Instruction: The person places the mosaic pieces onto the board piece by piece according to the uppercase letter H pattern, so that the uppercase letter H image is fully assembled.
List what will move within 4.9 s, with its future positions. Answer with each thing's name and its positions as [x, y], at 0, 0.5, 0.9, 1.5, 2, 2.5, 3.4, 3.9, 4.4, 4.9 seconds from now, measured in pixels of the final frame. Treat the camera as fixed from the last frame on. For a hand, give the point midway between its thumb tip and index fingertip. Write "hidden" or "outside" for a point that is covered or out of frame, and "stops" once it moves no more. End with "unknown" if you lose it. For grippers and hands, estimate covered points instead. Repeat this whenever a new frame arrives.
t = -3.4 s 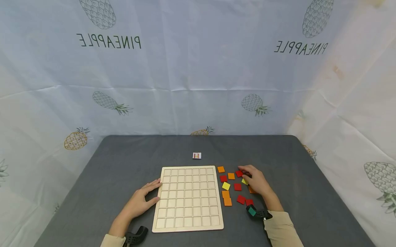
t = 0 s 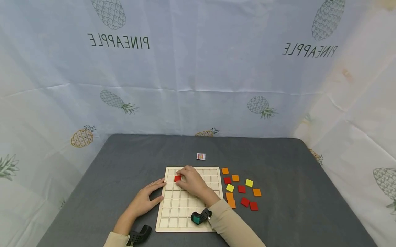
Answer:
red square tile: [227, 180] [227, 180] [227, 180] [227, 180] [228, 180] [228, 179] [204, 180] [185, 182] [177, 185] [177, 186]
right hand: [175, 180] [187, 174] [211, 176] [229, 180] [228, 181] [228, 181] [204, 181] [184, 184] [176, 187] [176, 187]

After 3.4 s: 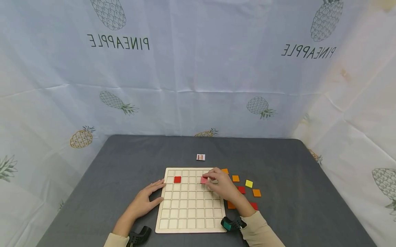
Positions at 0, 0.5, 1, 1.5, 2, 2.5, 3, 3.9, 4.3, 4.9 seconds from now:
red square tile: [204, 180] [184, 183] [177, 186] stops
red square tile: [242, 190] [242, 190] [242, 190] [242, 190] [242, 190] [242, 190] [242, 190] [241, 190] [241, 189] [223, 190]
right hand: [203, 182] [183, 185] [176, 188] [176, 188] [178, 186] [196, 185] [228, 190] [242, 192] [242, 191] [222, 193]

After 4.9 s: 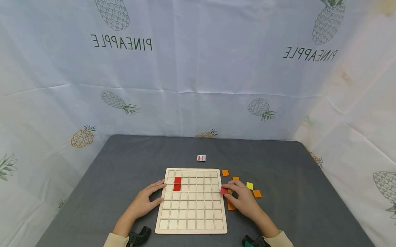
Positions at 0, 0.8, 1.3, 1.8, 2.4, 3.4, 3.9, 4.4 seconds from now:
red square tile: [224, 191] [182, 194] [176, 195] stops
right hand: [223, 194] [179, 195] [173, 197] [174, 197] [195, 193] [244, 204] [246, 208] [242, 205]

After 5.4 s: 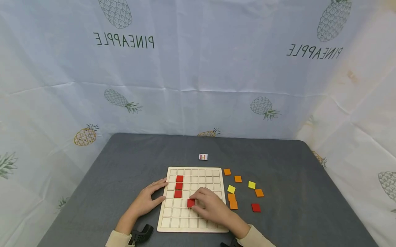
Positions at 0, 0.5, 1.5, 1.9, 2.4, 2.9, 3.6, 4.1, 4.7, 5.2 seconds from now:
red square tile: [191, 204] [179, 204] stops
red square tile: [256, 207] [256, 207] [256, 207] [256, 207] [256, 207] [256, 207] [252, 206] [221, 206] [184, 213] [176, 213]
right hand: [190, 206] [177, 206] [176, 204] [180, 202] [219, 196] [253, 207] [251, 211] [219, 211] [182, 217] [173, 216]

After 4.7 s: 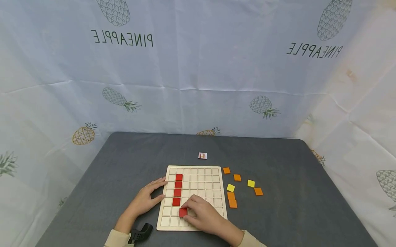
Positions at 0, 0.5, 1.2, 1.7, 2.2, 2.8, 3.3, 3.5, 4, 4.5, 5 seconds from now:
red square tile: [183, 213] [175, 212] stops
yellow square tile: [231, 187] [231, 187] [231, 187] [231, 187] [231, 187] [231, 187] [231, 187] [231, 187] [230, 187] [231, 186] [216, 187]
right hand: [181, 217] [172, 216] [173, 216] [173, 214] [179, 204] [217, 188] [232, 188] [231, 189] [231, 190] [232, 190] [217, 191]

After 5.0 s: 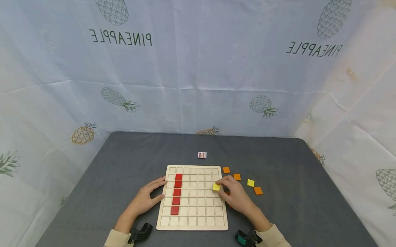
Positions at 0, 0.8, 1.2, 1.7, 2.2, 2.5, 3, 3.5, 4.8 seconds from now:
yellow square tile: [216, 187] [187, 192] stops
yellow square tile: [251, 183] [251, 183] [251, 183] [251, 183] [251, 183] [251, 183] [251, 182] [250, 182] [200, 190]
right hand: [217, 190] [186, 194] [185, 194] [186, 192] [205, 180] [224, 178] [250, 182] [250, 185] [197, 194]

